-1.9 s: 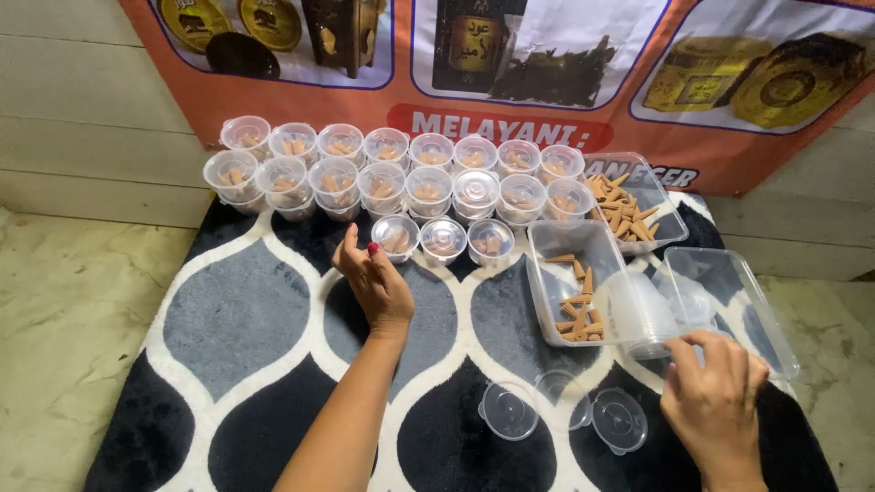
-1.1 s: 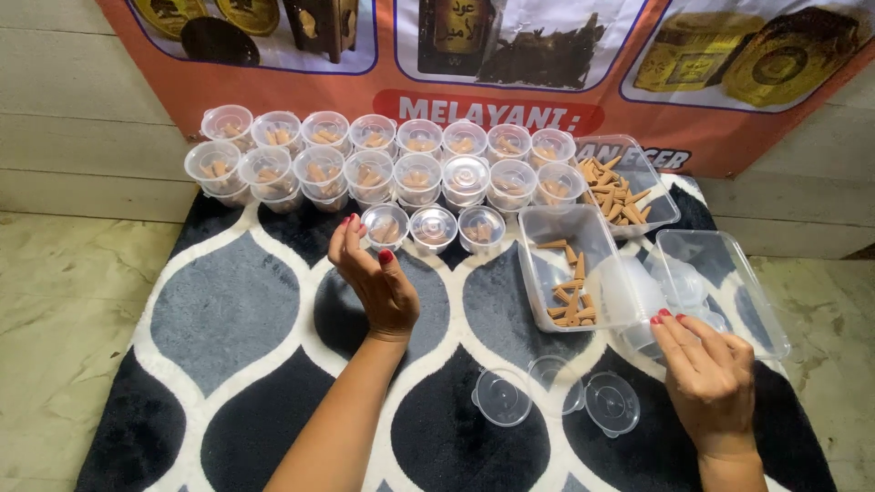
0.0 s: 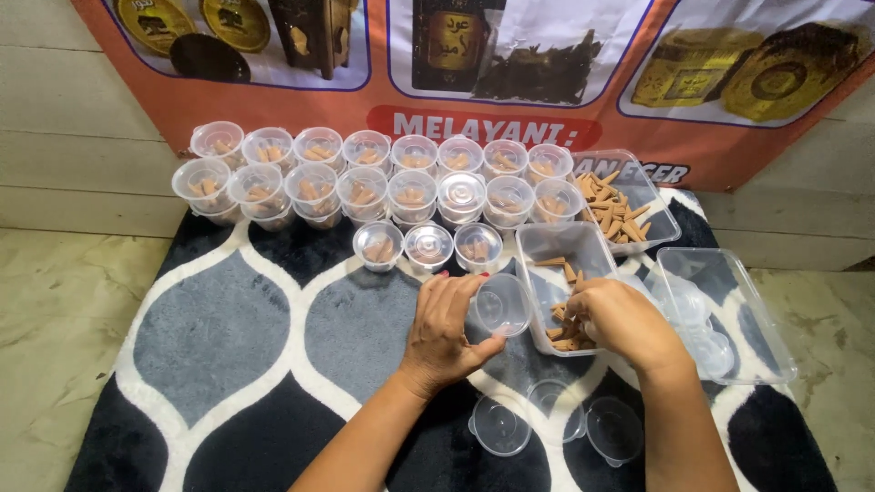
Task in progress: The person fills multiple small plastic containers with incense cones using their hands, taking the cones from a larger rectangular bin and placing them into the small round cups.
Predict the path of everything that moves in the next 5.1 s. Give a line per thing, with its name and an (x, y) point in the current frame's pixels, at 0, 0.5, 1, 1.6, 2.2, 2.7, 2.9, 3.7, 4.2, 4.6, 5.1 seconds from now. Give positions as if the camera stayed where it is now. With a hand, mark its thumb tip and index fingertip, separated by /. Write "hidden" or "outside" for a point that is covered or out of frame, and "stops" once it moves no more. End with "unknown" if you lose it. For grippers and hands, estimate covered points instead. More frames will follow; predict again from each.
small clear plastic cup: (499, 306) (497, 303) (499, 303) (501, 325) stops
brown incense cone: hidden hidden hidden (510, 311) (497, 329) stops
brown incense cone: hidden hidden hidden hidden hidden hidden (548, 295) (491, 324) stops
brown incense cone: hidden hidden hidden hidden hidden hidden hidden hidden hidden (551, 283) (524, 297)
left hand: (507, 333)/(486, 282) (501, 330)/(483, 279) (504, 331)/(486, 278) (513, 359)/(498, 297) (512, 351)/(491, 294) (513, 353)/(494, 295) (513, 353)/(493, 295) (505, 353)/(496, 297) (512, 352)/(495, 295) stops
right hand: (586, 316)/(575, 324) (581, 321)/(573, 327) (570, 314)/(563, 311) (521, 322)/(512, 319) (554, 290)/(547, 295) (557, 321)/(550, 319) (560, 304)/(554, 299) (504, 313)/(497, 328) (581, 288)/(579, 306) (563, 284)/(558, 289) (507, 308)/(495, 320)

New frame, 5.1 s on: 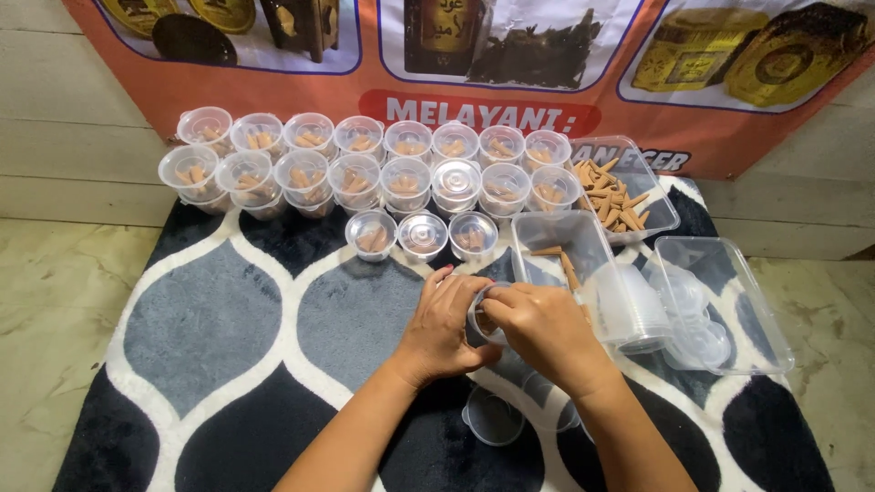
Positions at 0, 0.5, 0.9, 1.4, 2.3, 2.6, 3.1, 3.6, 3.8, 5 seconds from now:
brown incense cone: (518, 289) (490, 304) (490, 303) (489, 302) stops
brown incense cone: (547, 250) (547, 250) (547, 250) (538, 252) hidden hidden (502, 309) (495, 314) (494, 314) hidden
brown incense cone: hidden hidden hidden hidden hidden hidden hidden (556, 300) (553, 299) (493, 306)
left hand: (507, 350)/(492, 289) (506, 347)/(487, 285) (505, 342)/(487, 285) (506, 341)/(487, 282) (507, 342)/(485, 282) (508, 342)/(485, 282) (497, 339)/(485, 281) (504, 340)/(483, 281) (504, 340)/(483, 281) (493, 336)/(482, 278)
right hand: (501, 300)/(488, 312) (568, 297)/(557, 298) (547, 326)/(547, 322) (568, 276)/(543, 258) (534, 286)/(528, 283) (542, 293)/(536, 290) (518, 309)/(508, 312) (572, 307)/(567, 305) (568, 302)/(562, 302) (505, 455)/(498, 414)

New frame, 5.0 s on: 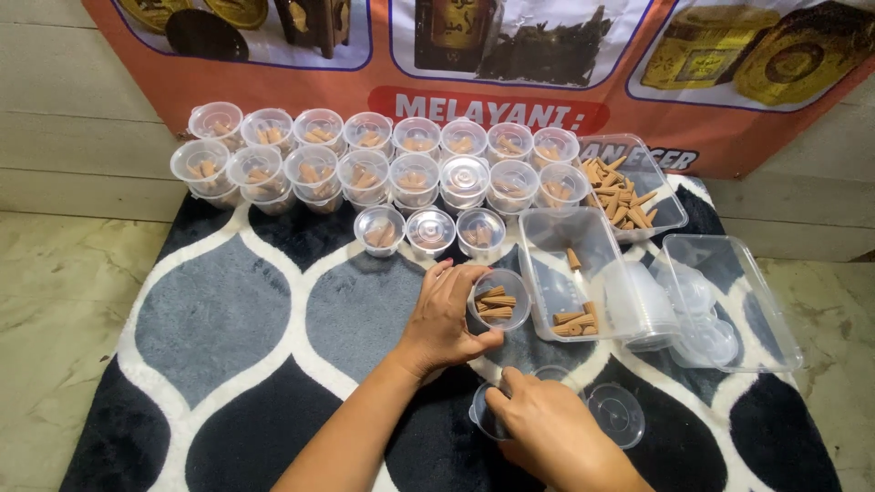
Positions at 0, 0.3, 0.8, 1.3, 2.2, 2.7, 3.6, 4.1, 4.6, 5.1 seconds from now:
small clear plastic cup: (499, 301) (492, 295) (488, 287) (458, 285) (470, 288) (480, 282) stops
round clear plastic lid: (495, 410) (508, 290) (489, 282) (458, 281) (470, 284) (480, 278) stops
left hand: (500, 331)/(489, 273) (506, 324)/(481, 268) (488, 311)/(473, 263) (456, 273)/(457, 256) (476, 279)/(467, 256) (471, 289)/(451, 256) (460, 284)/(456, 259) (466, 294)/(455, 264) (467, 291)/(465, 253) (461, 285)/(461, 262)
right hand: (511, 450)/(504, 409) (496, 329)/(522, 280) (471, 310)/(500, 276) (447, 317)/(470, 274) (479, 285)/(485, 262) (487, 282)/(494, 269) (466, 300)/(489, 275) (488, 284)/(495, 276) (481, 290)/(493, 279) (474, 295)/(494, 279)

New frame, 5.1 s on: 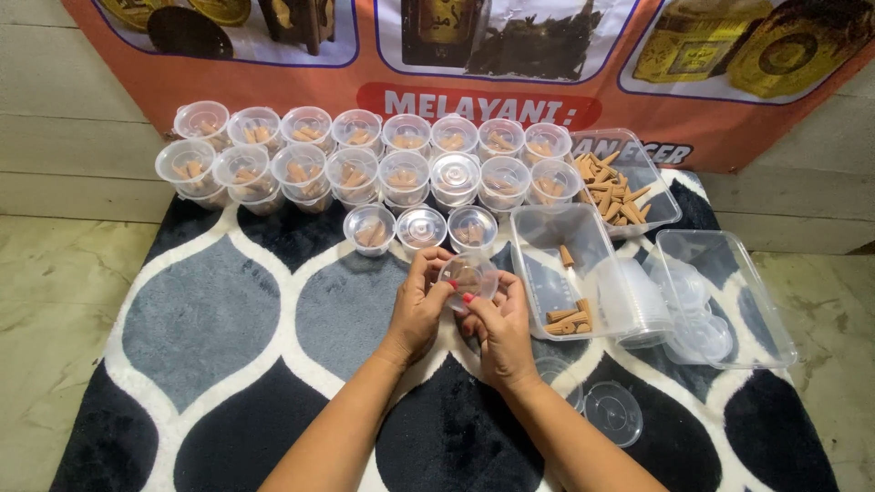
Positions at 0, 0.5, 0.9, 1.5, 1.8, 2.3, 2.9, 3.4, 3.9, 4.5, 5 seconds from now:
left hand: (452, 284)/(451, 260) (472, 294)/(455, 254) (461, 270)/(446, 258) (467, 294)/(447, 256) (461, 282)/(463, 262) (452, 290)/(441, 257) (453, 274)/(447, 245) (447, 283)/(458, 261) (453, 278)/(457, 260) (453, 283)/(464, 258) (448, 272)/(454, 259)
right hand: (465, 294)/(485, 277) (461, 293)/(476, 268) (451, 302)/(469, 262) (471, 300)/(485, 276) (446, 304)/(477, 260) (473, 282)/(482, 277) (460, 290)/(475, 265) (457, 294)/(473, 271) (477, 288)/(482, 282) (458, 298)/(481, 268) (474, 292)/(480, 287)

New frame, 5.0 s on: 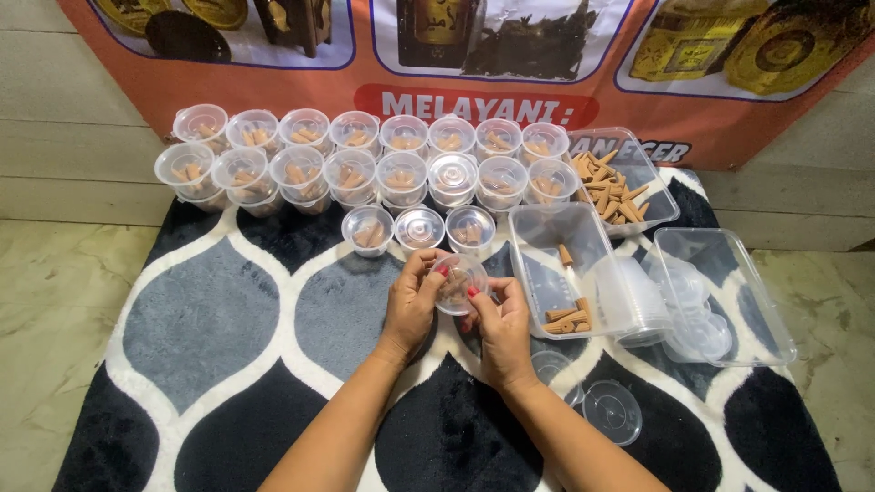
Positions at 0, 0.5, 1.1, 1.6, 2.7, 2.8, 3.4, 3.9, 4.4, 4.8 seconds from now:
left hand: (446, 271)/(452, 259) (450, 272)/(453, 258) (459, 287)/(457, 252) (455, 288)/(448, 260) (453, 289)/(451, 258) (452, 285)/(454, 260) (449, 286)/(458, 261) (451, 284)/(456, 260) (444, 276)/(450, 252) (450, 280)/(454, 257)
right hand: (473, 291)/(479, 287) (462, 298)/(476, 275) (477, 287)/(485, 266) (465, 291)/(485, 266) (462, 288)/(477, 270) stops

